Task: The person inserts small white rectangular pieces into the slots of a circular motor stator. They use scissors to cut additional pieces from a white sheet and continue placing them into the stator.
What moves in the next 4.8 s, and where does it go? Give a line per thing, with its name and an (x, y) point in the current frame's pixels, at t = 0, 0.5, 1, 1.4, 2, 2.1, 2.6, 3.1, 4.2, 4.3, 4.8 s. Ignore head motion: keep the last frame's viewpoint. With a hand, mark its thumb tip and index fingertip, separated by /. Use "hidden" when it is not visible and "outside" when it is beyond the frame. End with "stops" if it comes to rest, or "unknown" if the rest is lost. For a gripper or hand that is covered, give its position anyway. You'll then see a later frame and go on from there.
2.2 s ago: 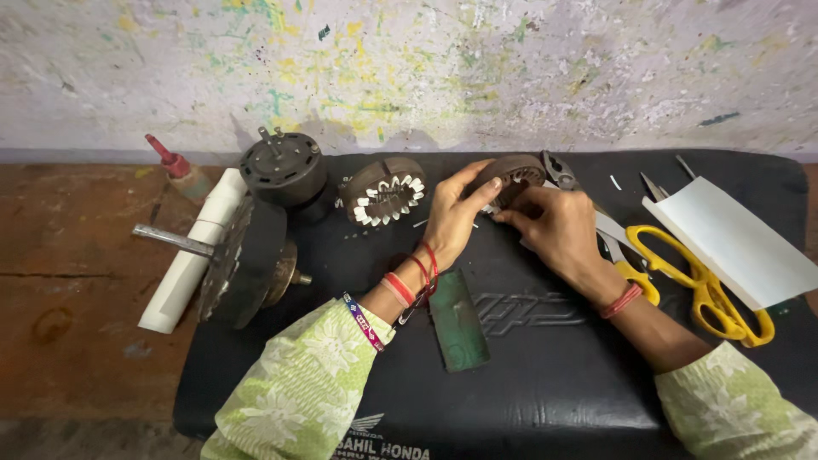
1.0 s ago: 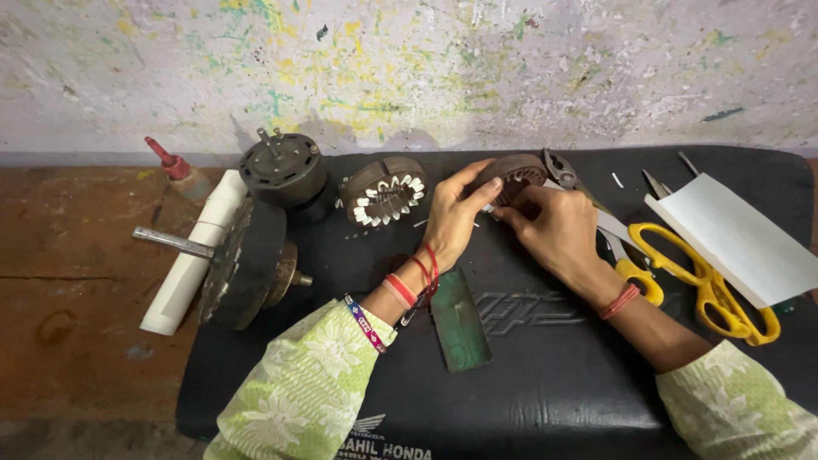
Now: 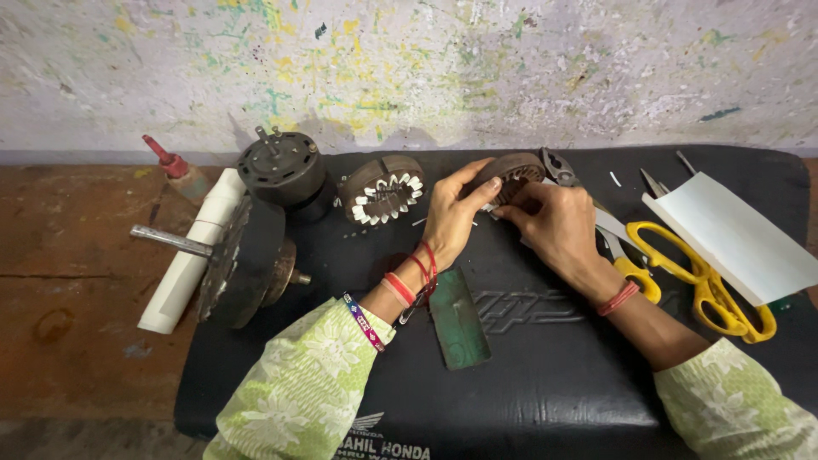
small white paper piece: (491, 208) (495, 214) (495, 214) (495, 214) (495, 228) (495, 228) (506, 211) (508, 197) stops
left hand: (496, 181)/(499, 161) (502, 187)/(497, 162) (484, 175)/(478, 152) (487, 174)/(488, 158) (490, 177)/(483, 164) (491, 176)/(484, 163) (478, 185)/(490, 181) (510, 214)/(505, 181) (503, 197)/(502, 180) stops
right hand: (499, 209)/(515, 204) (533, 193)/(554, 163) (537, 200)/(544, 185) (517, 225)/(498, 209) (504, 237)/(497, 220) (501, 234)/(497, 221) (518, 203)/(512, 210) (522, 187)/(517, 200) (517, 200)/(519, 182) (518, 199)/(519, 184) (521, 193)/(522, 201)

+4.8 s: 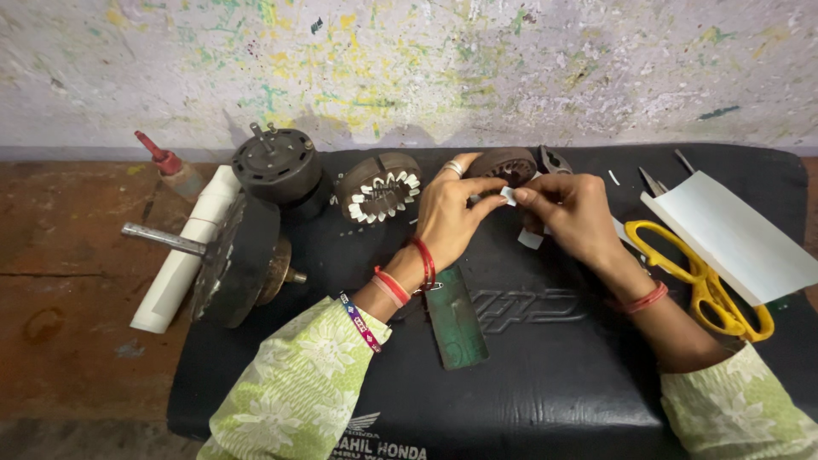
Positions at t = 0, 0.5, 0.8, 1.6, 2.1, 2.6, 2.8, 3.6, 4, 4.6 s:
left hand: (501, 199)/(500, 180) (502, 210)/(503, 184) (502, 208)/(501, 185) (500, 202)/(497, 186) (499, 202)/(497, 191) (497, 201)/(496, 191) (497, 200)/(496, 190) (477, 196)/(490, 192) (475, 185)/(495, 179) (476, 185)/(496, 180)
right hand: (520, 193)/(521, 202) (518, 198)/(519, 212) (517, 201)/(517, 192) (516, 207)/(512, 192) (517, 201)/(516, 196) (509, 209)/(513, 190) (511, 209)/(512, 193) (514, 208)/(518, 200) (504, 204)/(509, 195) (505, 200)/(510, 192)

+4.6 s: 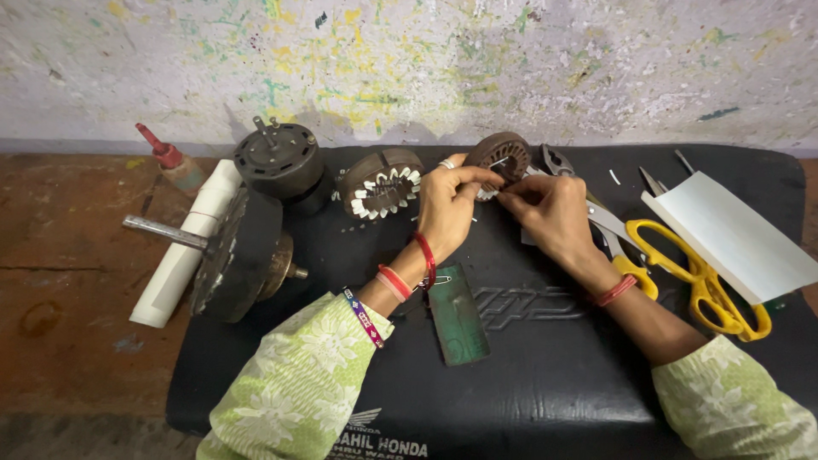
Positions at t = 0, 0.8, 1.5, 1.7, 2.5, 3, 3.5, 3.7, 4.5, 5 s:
left hand: (478, 182)/(497, 177) (478, 184)/(496, 181) (476, 181)/(495, 180) (477, 180)/(494, 180) (475, 182)/(497, 183) (474, 182)/(497, 183) (481, 183)/(471, 124) (494, 178)/(486, 152) (494, 177)/(486, 158) (496, 178)/(488, 159)

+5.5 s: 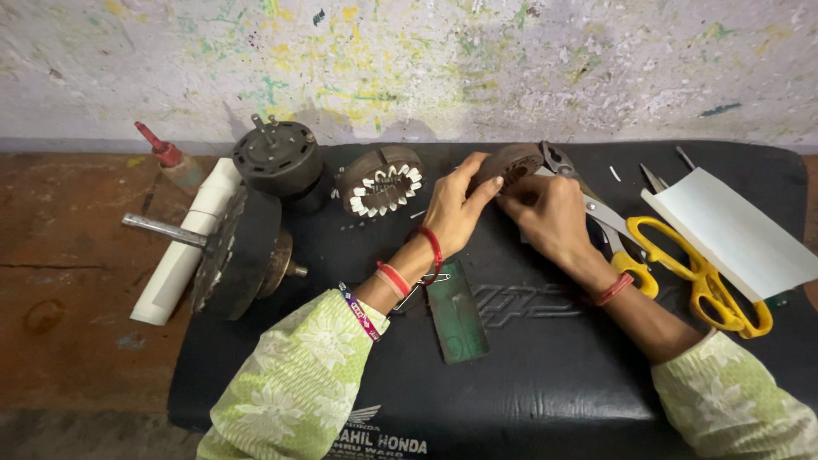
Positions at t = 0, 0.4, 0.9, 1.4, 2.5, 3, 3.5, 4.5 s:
bare brown slotted stator ring: (511, 167) (509, 170) (514, 172) (516, 182) (504, 178) (501, 178) (499, 184) (501, 172)
left hand: (498, 180)/(495, 161) (501, 181)/(494, 145) (502, 182)/(502, 156) (503, 179)/(509, 160) (481, 173)/(482, 140) (488, 183)/(473, 141) (488, 175)/(474, 147) (532, 251)/(543, 227)
right hand: (503, 196)/(510, 193) (513, 230)/(516, 217) (559, 195)/(560, 182) (538, 201)/(544, 170) (535, 177)/(536, 157) (538, 187)/(536, 159) (562, 173)/(558, 149) (622, 264)/(642, 223)

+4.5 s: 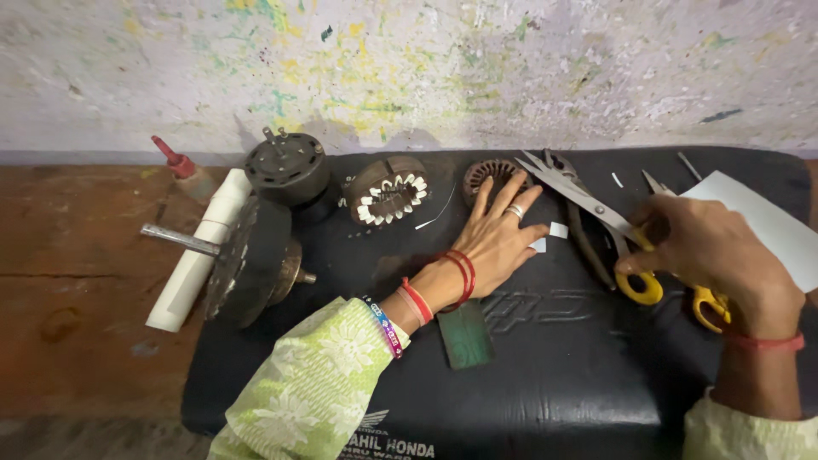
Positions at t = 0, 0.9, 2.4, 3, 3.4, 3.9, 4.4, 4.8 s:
long yellow-handled scissors: (606, 215) (596, 170) (560, 177) (566, 182) (571, 188) (570, 191) (659, 158) (668, 183)
small white paper piece: (538, 244) hidden (505, 127) (519, 131) (523, 141) (528, 153) (532, 164) (524, 177)
left hand: (536, 254)/(546, 230) (543, 235)/(539, 228) (502, 126)/(503, 116) (521, 146)/(526, 132) (521, 149)/(528, 140) (523, 152)/(528, 145) (521, 163)/(535, 150) (523, 174)/(523, 164)
right hand: (625, 266)/(645, 226) (640, 220)/(638, 200) (527, 279)/(574, 195) (532, 285)/(570, 203) (533, 288)/(565, 216) (536, 283)/(570, 225) (644, 235)/(702, 163) (665, 260)/(686, 204)

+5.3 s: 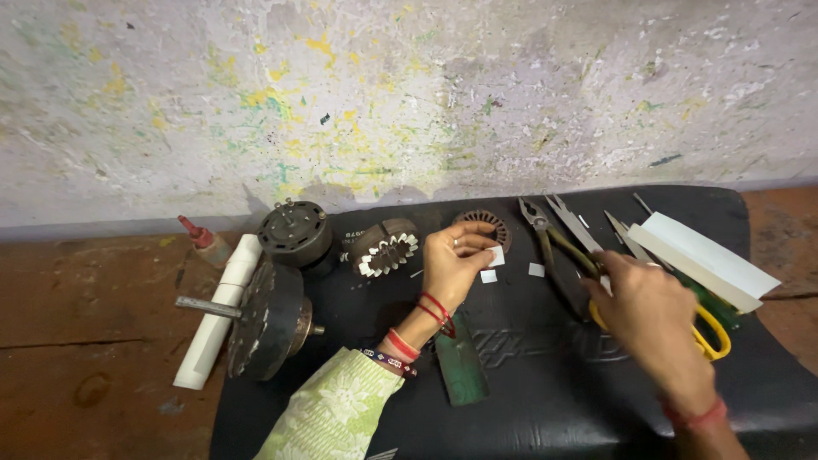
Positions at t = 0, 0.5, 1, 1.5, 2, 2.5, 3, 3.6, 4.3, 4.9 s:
long yellow-handled scissors: (597, 253) (603, 261) (602, 258) (596, 264) (555, 234) (520, 260) (521, 264) (524, 269) (526, 263) (614, 249)
small white paper piece: (495, 256) (487, 250) (473, 244) (482, 243) (472, 228) (474, 223) hidden hidden hidden (485, 242)
left hand: (493, 254)/(493, 229) (483, 247)/(482, 226) (476, 246)/(472, 234) (480, 243)/(477, 230) (473, 227)/(476, 217) (475, 225)/(478, 215) (482, 231)/(485, 221) (483, 233)/(487, 229) (489, 236)/(492, 231) (479, 240)/(484, 233)
right hand: (585, 283)/(599, 262) (495, 271)/(494, 228) (608, 299)/(643, 290) (599, 299)/(616, 301) (545, 305)/(561, 275) (510, 333)/(544, 275) (513, 339)/(541, 302) (515, 344)/(549, 312) (518, 332)/(551, 311) (624, 297)/(647, 285)

